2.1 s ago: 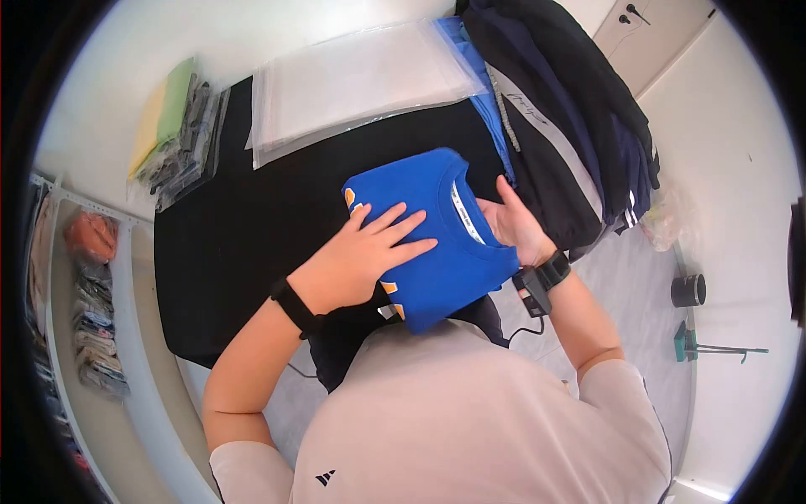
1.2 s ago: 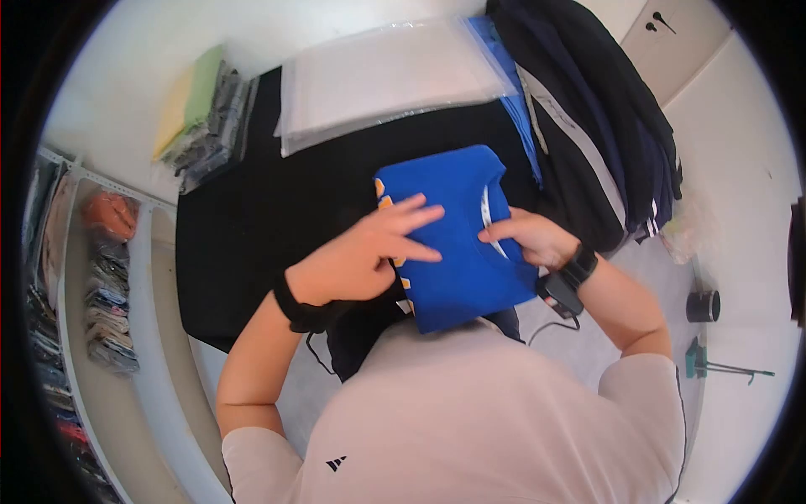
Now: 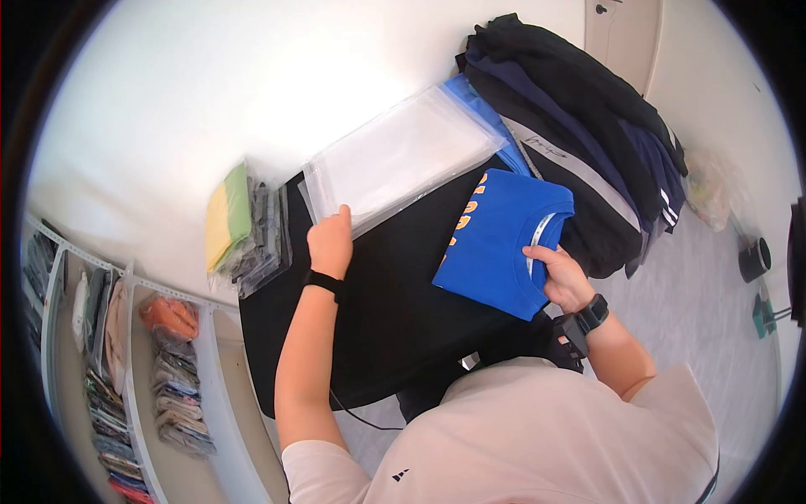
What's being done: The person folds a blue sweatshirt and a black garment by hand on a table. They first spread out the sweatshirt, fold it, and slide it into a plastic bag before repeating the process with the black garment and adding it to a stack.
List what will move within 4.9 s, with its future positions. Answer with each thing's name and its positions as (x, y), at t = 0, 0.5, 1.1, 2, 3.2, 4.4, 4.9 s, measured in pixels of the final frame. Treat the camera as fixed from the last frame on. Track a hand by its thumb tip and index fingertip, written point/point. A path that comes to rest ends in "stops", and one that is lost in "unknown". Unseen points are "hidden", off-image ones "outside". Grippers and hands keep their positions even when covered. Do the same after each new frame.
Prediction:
blue sweatshirt with orange lettering: (504, 242) (596, 202) (540, 254) (465, 262) (415, 248) (355, 200) (351, 201)
clear plastic bag: (401, 157) (397, 227) (397, 239) (380, 242) (390, 226) (379, 230) (378, 231)
left hand: (342, 223)/(341, 221) (418, 287)/(412, 255) (432, 306)/(421, 277) (414, 308)/(415, 263) (491, 310)/(461, 282) (461, 328)/(432, 305) (458, 328)/(433, 305)
right hand: (525, 249)/(520, 234) (625, 229)/(612, 213) (580, 263)/(564, 248) (491, 257)/(475, 256) (436, 244)/(428, 242) (361, 197)/(353, 208) (368, 206)/(364, 225)

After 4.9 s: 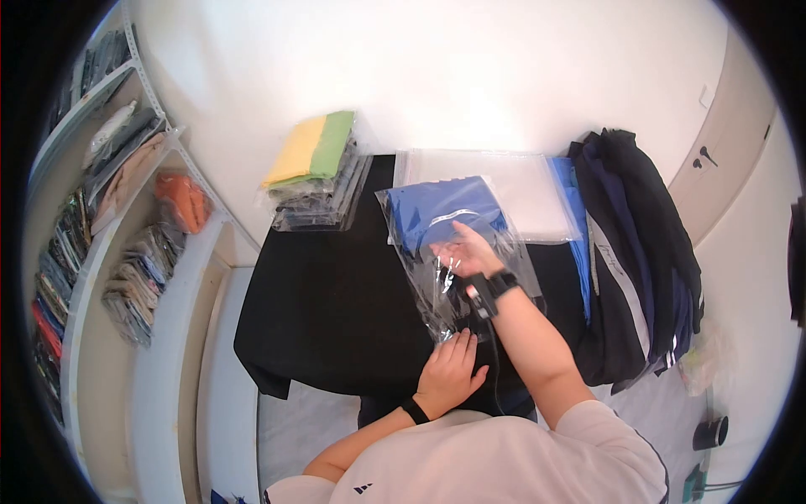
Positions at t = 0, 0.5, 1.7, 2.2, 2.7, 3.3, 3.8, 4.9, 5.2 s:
blue sweatshirt with orange lettering: (443, 210) (451, 216) (457, 263) (459, 283) (460, 296) stops
clear plastic bag: (456, 249) (466, 264) (458, 310) (460, 330) (462, 333) (459, 297) stops
left hand: (482, 367)/(474, 337) (389, 310)/(387, 316) (403, 300)/(393, 300) (365, 337)/(363, 309) (380, 350)/(388, 347) (376, 308)/(380, 330) (380, 307)/(382, 328) unknown
right hand: (450, 223)/(434, 236) (565, 249)/(560, 260) (516, 292)/(519, 292) (550, 332)/(551, 307) (545, 338)/(538, 338) (544, 317)/(539, 337) (469, 331)/(466, 307) (470, 318)/(466, 290) (471, 318)/(469, 287)

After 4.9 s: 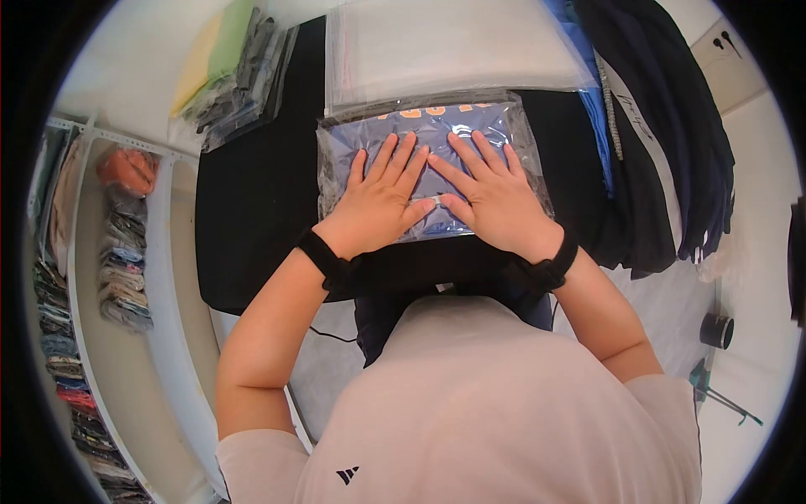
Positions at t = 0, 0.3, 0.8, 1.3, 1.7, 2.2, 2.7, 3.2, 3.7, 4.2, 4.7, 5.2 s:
blue sweatshirt with orange lettering: (426, 170) (429, 169) (433, 167) (429, 172) (424, 170) (431, 204) (393, 133) (410, 178) (411, 180) (416, 183) (402, 164) (415, 106)
clear plastic bag: (428, 165) (432, 166) (429, 163) (426, 168) (424, 167) (435, 199) (389, 134) (410, 182) (411, 185) (416, 188) (398, 166) (420, 106)
right hand: (447, 199)/(436, 159) (449, 200)/(439, 155) (448, 196)/(451, 139) (453, 199)/(450, 136) (460, 199)/(455, 137) (595, 237)/(526, 153) (490, 160)/(480, 136) (506, 162)/(503, 173) (512, 169)/(505, 177) (530, 163)/(519, 179) (530, 176)/(512, 185) (535, 154)/(494, 159)

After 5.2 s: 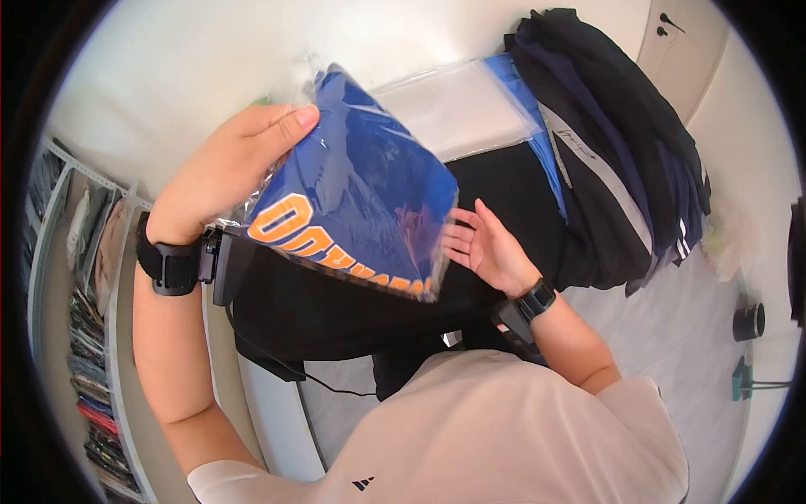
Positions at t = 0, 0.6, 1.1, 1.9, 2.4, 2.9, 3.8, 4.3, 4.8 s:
blue sweatshirt with orange lettering: (355, 189) (386, 199) (417, 246) (408, 249) (367, 235) (192, 127) (231, 143) stops
clear plastic bag: (350, 189) (381, 200) (420, 247) (408, 250) (364, 236) (193, 131) (230, 145) stops
black ribbed sweater: (636, 98) (636, 98) (636, 98) (636, 98) (636, 98) (636, 98) (636, 98) (636, 98) (620, 77)
left hand: (308, 119)/(301, 153) (296, 143)/(314, 164) (337, 248)/(356, 251) (342, 249)/(359, 253) (308, 243)/(320, 229) (179, 162)/(183, 158) (248, 165)/(265, 204) (362, 216)/(350, 242) (354, 213)/(349, 238)
right hand: (474, 203)/(446, 215) (493, 187)/(481, 189) (516, 198)/(513, 206) (487, 249)/(493, 238) (489, 225)/(490, 216) (505, 242)/(500, 237) (505, 245)/(500, 242) (507, 237)/(502, 234) (599, 70)/(621, 67)

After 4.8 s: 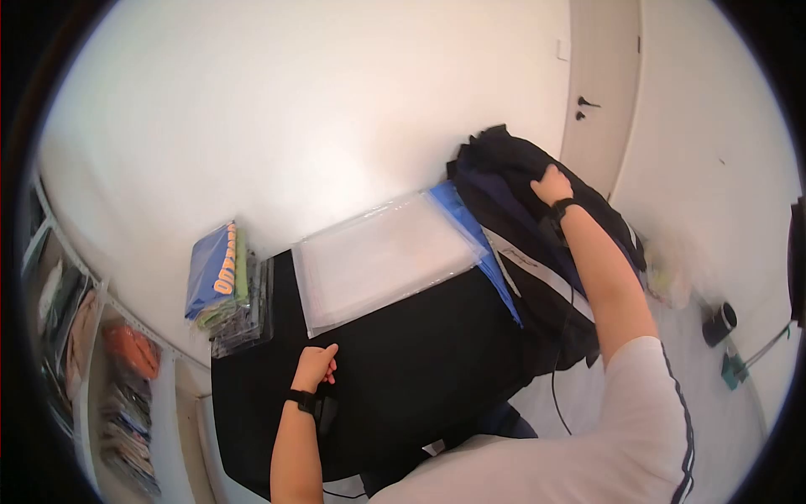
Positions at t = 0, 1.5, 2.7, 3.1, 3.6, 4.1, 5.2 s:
black ribbed sweater: (548, 183) (411, 299) (328, 453) (351, 414) (418, 359) (430, 354) (395, 357)
left hand: (335, 346)/(332, 368) (373, 388)/(356, 329) (73, 370)/(64, 344) (153, 275)/(150, 256) (363, 261)/(359, 255) (411, 270)/(409, 260) (287, 360)/(292, 344)
right hand: (531, 184)/(548, 175) (442, 107)/(417, 112) (502, 455)/(440, 411) (479, 441)/(433, 395) (515, 347)/(512, 326) stops

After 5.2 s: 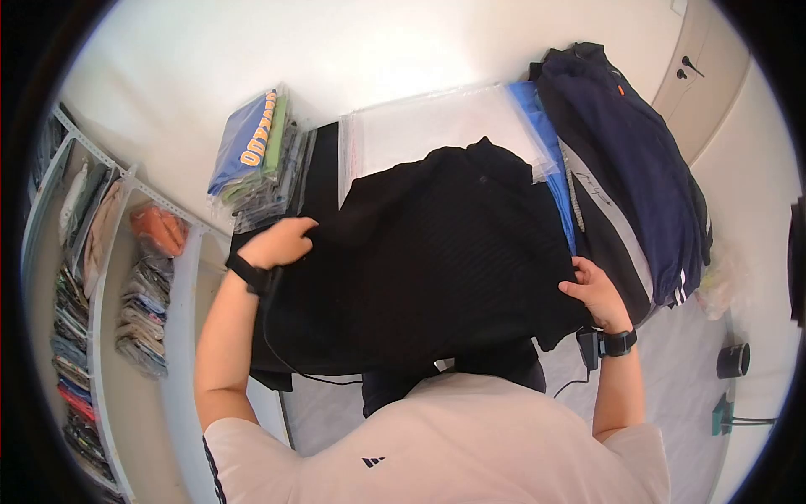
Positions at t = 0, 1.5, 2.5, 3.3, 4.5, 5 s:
black ribbed sweater: (428, 258) (408, 265) (408, 261) (427, 267) (393, 293) (395, 277)
left hand: (306, 242)/(316, 225) (262, 278)/(260, 282) (299, 223)/(282, 210) (338, 296)/(316, 289) (295, 358)/(295, 343) (287, 289)/(273, 273)
right hand: (561, 288)/(566, 260) (489, 172)/(500, 166) (470, 143)/(486, 130) (513, 342)/(523, 350) (556, 356)/(542, 327) (479, 209)/(471, 211)

